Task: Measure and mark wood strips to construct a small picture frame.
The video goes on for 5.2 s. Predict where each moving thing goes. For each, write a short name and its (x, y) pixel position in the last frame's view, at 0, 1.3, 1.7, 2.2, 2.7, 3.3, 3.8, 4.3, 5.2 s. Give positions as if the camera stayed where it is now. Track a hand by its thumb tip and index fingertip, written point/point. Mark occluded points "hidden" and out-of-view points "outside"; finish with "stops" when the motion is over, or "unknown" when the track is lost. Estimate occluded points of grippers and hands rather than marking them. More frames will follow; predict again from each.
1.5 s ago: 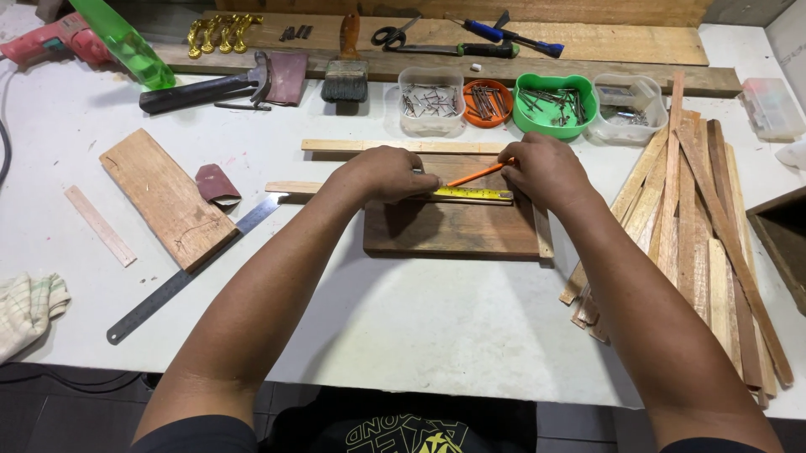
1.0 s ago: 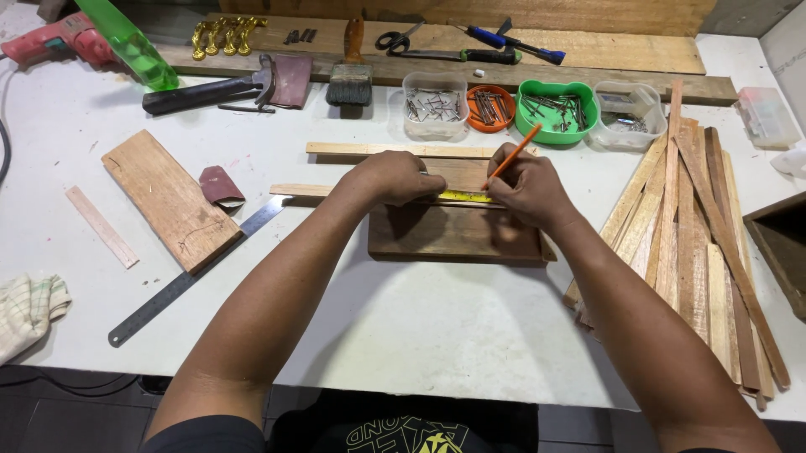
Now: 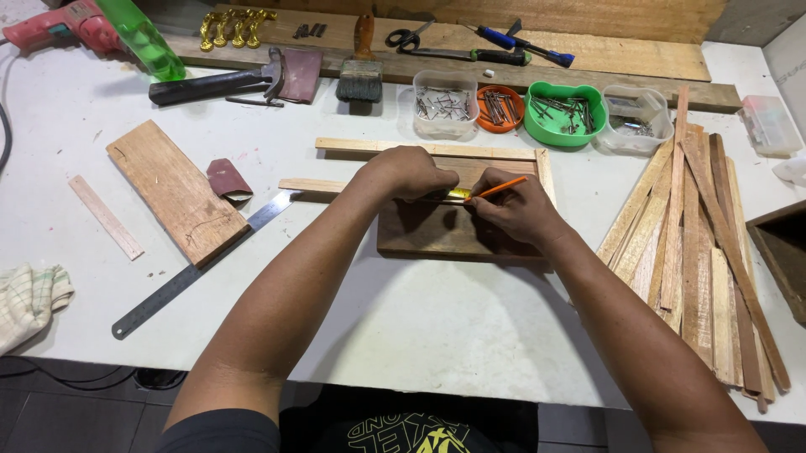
tape measure with yellow blade: (433, 190) (379, 177) (374, 172) (427, 181) (417, 184) (417, 192) stops
orange pencil: (497, 189) (400, 196) (397, 189) (452, 200) (492, 169) (499, 170) (501, 171) (516, 138) (480, 189)
long thin wood strip: (405, 194) (384, 194) (397, 191) (448, 199) (433, 200) (444, 203) stops
left hand: (453, 181)/(423, 193) (394, 167)/(371, 184) (386, 162)/(361, 177) (442, 172)/(420, 183) (433, 174)/(415, 186) (435, 181)/(412, 192) (441, 182)/(417, 197) (440, 182)/(412, 198) (437, 181)/(408, 195)
right hand: (470, 205)/(476, 200) (414, 203)/(410, 190) (409, 198)/(408, 183) (463, 208)/(463, 194) (493, 185)/(497, 177) (499, 189)/(506, 187) (503, 190)/(509, 186) (502, 158)/(494, 163) (453, 196)/(454, 195)

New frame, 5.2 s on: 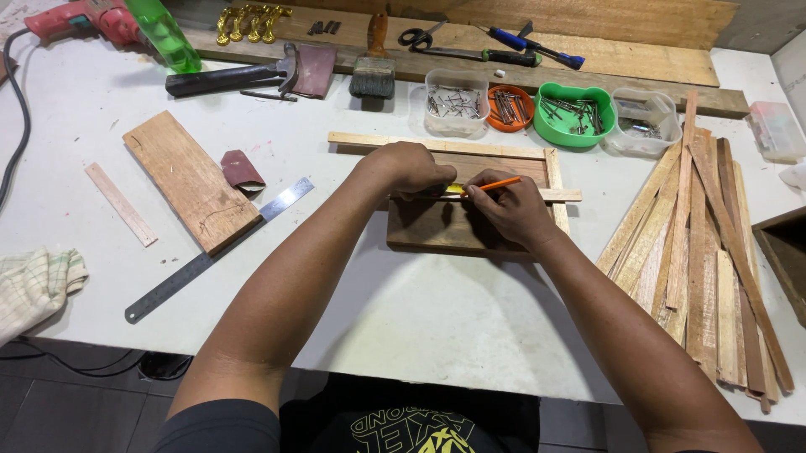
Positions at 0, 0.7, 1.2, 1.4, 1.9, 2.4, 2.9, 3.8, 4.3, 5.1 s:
tape measure with yellow blade: (436, 189) (435, 189) (425, 182) (402, 179) (373, 181) (371, 179) (371, 186) (387, 175) stops
orange pencil: (495, 185) (497, 184) (508, 162) (484, 156) (456, 159) (453, 163) (453, 163) (500, 166) (502, 166) (447, 180)
long thin wood strip: (460, 196) (459, 196) (461, 196) (463, 192) (456, 192) (458, 216) (453, 202) (474, 185) stops
left hand: (452, 176)/(422, 190) (451, 176)/(422, 191) (443, 170)/(417, 184) (420, 163)/(399, 180) (388, 168)/(368, 187) (383, 166)/(365, 182) (384, 173)/(362, 193) (402, 162)/(387, 174) stops
right hand: (469, 191)/(469, 190) (470, 189)/(472, 188) (479, 162)/(473, 167) (459, 163)/(458, 162) (439, 178)/(433, 171) (433, 181)/(429, 171) (434, 169)/(436, 167) (476, 180)/(481, 165) (474, 181)/(481, 170) (421, 186)/(425, 180)

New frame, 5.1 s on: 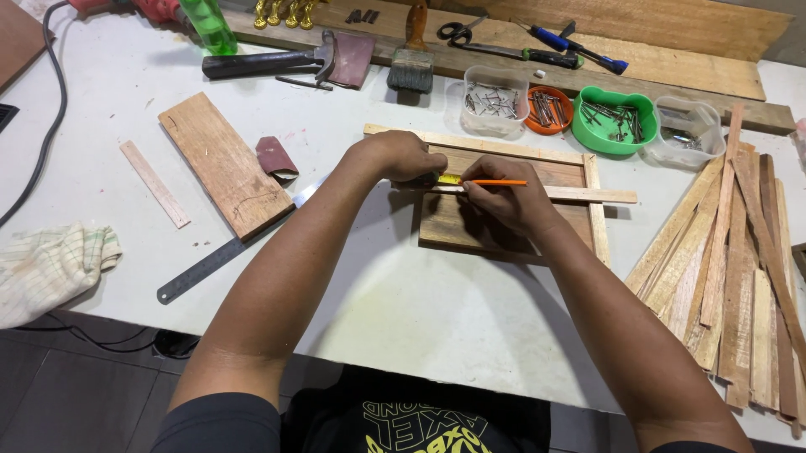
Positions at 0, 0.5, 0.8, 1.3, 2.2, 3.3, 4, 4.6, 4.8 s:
tape measure with yellow blade: (426, 177) (427, 179) (427, 178) (426, 177) (452, 159) (462, 139) (391, 131) (338, 131) (333, 133)
orange pencil: (495, 182) (489, 183) (495, 181) (517, 164) (510, 174) (483, 175) (517, 171) stops
left hand: (444, 163)/(422, 174) (443, 162)/(416, 182) (443, 162)/(417, 176) (445, 163)/(420, 172) (464, 177)/(447, 152) (474, 159)/(464, 119) (397, 148)/(384, 106) (331, 140)/(323, 107) (327, 145)/(315, 104)
right hand: (465, 186)/(468, 180) (457, 191)/(462, 185) (460, 188)/(461, 185) (480, 160)/(473, 165) (479, 172)/(484, 169) (519, 162)/(519, 155) (401, 140)/(403, 129) (339, 134)/(339, 125) (337, 140)/(336, 127)

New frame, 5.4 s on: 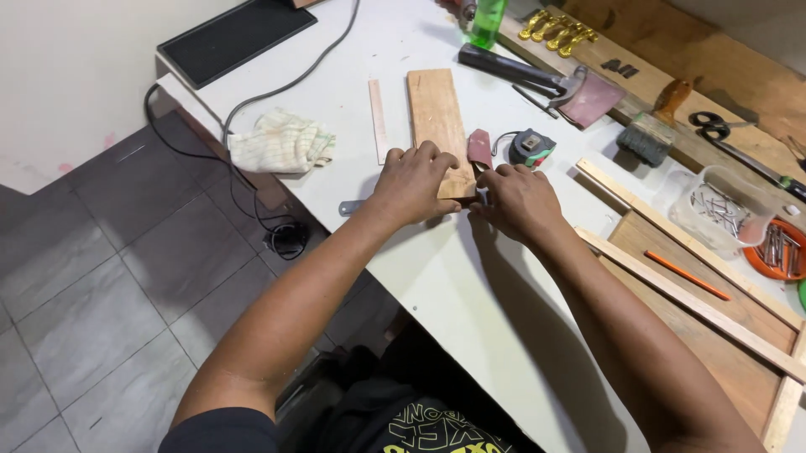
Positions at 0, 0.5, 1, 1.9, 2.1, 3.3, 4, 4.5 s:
orange pencil: (686, 276) (686, 276) (686, 276) (686, 276) (686, 276) (686, 276) (686, 276) (662, 261)
steel ruler: (422, 204) (417, 212) (429, 212) (695, 258) (766, 305) outside (778, 364) (782, 369)
left hand: (456, 215)/(453, 167) (430, 202)/(407, 164) (423, 218)/(413, 205) (694, 265)/(693, 246) (755, 321)/(775, 295) (768, 372)/(772, 357) (721, 293)/(712, 282) (717, 267)/(710, 256)
right hand: (474, 210)/(483, 188) (455, 204)/(469, 193) (461, 222)/(470, 207) (736, 291)/(732, 281) (805, 349)/(803, 335) (787, 401)/outside (752, 316)/(763, 299) (740, 285)/(751, 279)

